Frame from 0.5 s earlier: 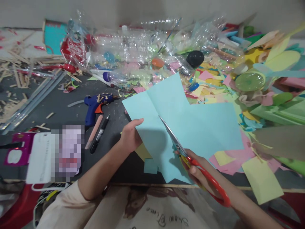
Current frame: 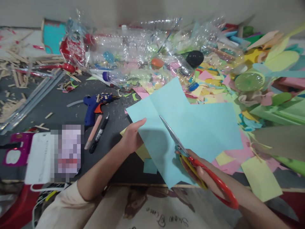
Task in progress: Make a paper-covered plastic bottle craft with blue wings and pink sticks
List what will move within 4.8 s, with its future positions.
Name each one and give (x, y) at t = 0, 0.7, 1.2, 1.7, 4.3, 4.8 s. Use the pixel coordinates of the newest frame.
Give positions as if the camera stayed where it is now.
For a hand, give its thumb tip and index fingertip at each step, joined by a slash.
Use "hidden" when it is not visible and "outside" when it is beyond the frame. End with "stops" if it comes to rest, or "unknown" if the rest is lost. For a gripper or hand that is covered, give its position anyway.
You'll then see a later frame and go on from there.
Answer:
red and yellow scissors: (187, 157) (183, 154) (185, 155) (183, 152) hidden hidden
light blue paper sheet: (168, 128) (167, 129) (170, 131) (173, 133) (191, 135) (191, 135)
left hand: (148, 118)/(153, 121) (148, 119)/(151, 123) (146, 116)/(151, 120) (150, 119)/(154, 123) (148, 119)/(144, 117) (136, 111)/(124, 96)
right hand: (192, 168)/(177, 166) (183, 165)/(176, 164) (192, 165)/(180, 169) (187, 163)/(180, 167) unknown

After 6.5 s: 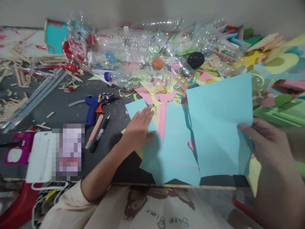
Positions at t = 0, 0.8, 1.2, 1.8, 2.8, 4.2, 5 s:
light blue paper sheet: (221, 127) (216, 131) (215, 132) hidden (165, 119) (154, 122) (154, 123)
light blue paper strip: (152, 143) (149, 146) (145, 148) (144, 150) (143, 156) stops
clear plastic bottle with purple cap: (136, 79) (136, 79) (136, 79) (136, 79) (148, 78) (160, 109) (160, 109)
left hand: (155, 129)/(154, 112) (151, 135)/(158, 119) (152, 135)/(158, 120) (161, 139)/(165, 112) (145, 114)/(142, 107) (157, 125)/(152, 102) (160, 127)/(155, 103)

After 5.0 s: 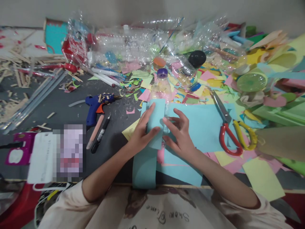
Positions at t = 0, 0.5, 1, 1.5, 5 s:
light blue paper sheet: (155, 124) (155, 125) (154, 128) (149, 128) (161, 133)
clear plastic bottle with purple cap: (161, 109) (161, 110) (159, 111) (152, 114) (158, 117)
right hand: (162, 135)/(164, 120) (164, 137)/(163, 122) (155, 149)/(160, 124) (173, 131)/(175, 111) (167, 124)/(166, 105)

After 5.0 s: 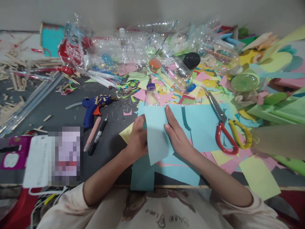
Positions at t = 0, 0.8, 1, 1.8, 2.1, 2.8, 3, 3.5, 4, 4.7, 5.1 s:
light blue paper sheet: (158, 134) (170, 131) (175, 135) (163, 110) (170, 112) (175, 107) (175, 107) (174, 108) (174, 109) (171, 111) (175, 111)
clear plastic bottle with purple cap: (154, 118) (162, 118) (164, 123) (161, 126) (169, 126) (174, 121) (174, 121) (174, 123) (173, 123) (170, 125) (173, 125)
right hand: (163, 125)/(163, 106) (169, 131)/(169, 112) (174, 133)/(168, 114) (168, 130)/(163, 117) (169, 124)/(167, 116) (175, 117)/(168, 110) (175, 118)/(169, 110) (176, 120)/(168, 114) (173, 122)/(169, 116) (176, 120)/(165, 114) (178, 123)/(168, 120)

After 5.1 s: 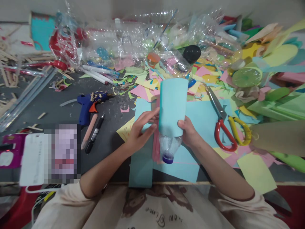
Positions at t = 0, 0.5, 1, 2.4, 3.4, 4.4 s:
light blue paper sheet: (173, 107) (176, 103) (177, 103) (177, 102) (170, 110) (168, 111)
blue hot glue gun: (89, 102) (90, 101) (94, 99) (131, 109) (120, 100) (104, 94)
left hand: (157, 126)/(161, 108) (92, 106)/(86, 104) (99, 106)/(88, 106) (124, 115)/(121, 112) (117, 110)/(113, 103) (115, 104)/(100, 93)
right hand: (176, 121)/(166, 117) (179, 114)/(169, 115) (180, 114)/(170, 114) (180, 113)/(172, 113) (176, 123)/(170, 121) (173, 125)/(167, 121)

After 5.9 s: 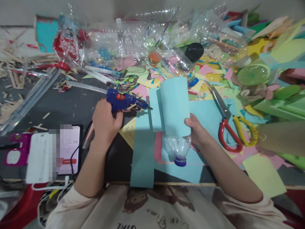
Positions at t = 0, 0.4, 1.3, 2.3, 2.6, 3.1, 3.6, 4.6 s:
light blue paper sheet: (174, 107) (172, 111) (172, 114) (177, 102) (177, 102) (179, 101) (180, 100) (167, 108)
clear plastic bottle with purple cap: (177, 122) (175, 125) (176, 127) (175, 118) (173, 116) (174, 114) (176, 116) (170, 123)
blue hot glue gun: (122, 102) (114, 97) (80, 91) (88, 95) stops
left hand: (118, 111)/(116, 104) (113, 110)/(110, 104) (92, 108)/(75, 96) (145, 105)/(156, 103) (147, 112)/(155, 105) (144, 123)/(151, 107) (157, 135)/(168, 116) (157, 142)/(167, 122)
right hand: (183, 119)/(173, 119) (181, 125)/(173, 122) (180, 125)/(171, 122) (182, 116)/(171, 115) (179, 114)/(169, 113) (178, 115)/(170, 113) (183, 112)/(169, 108) (175, 117)/(165, 112)

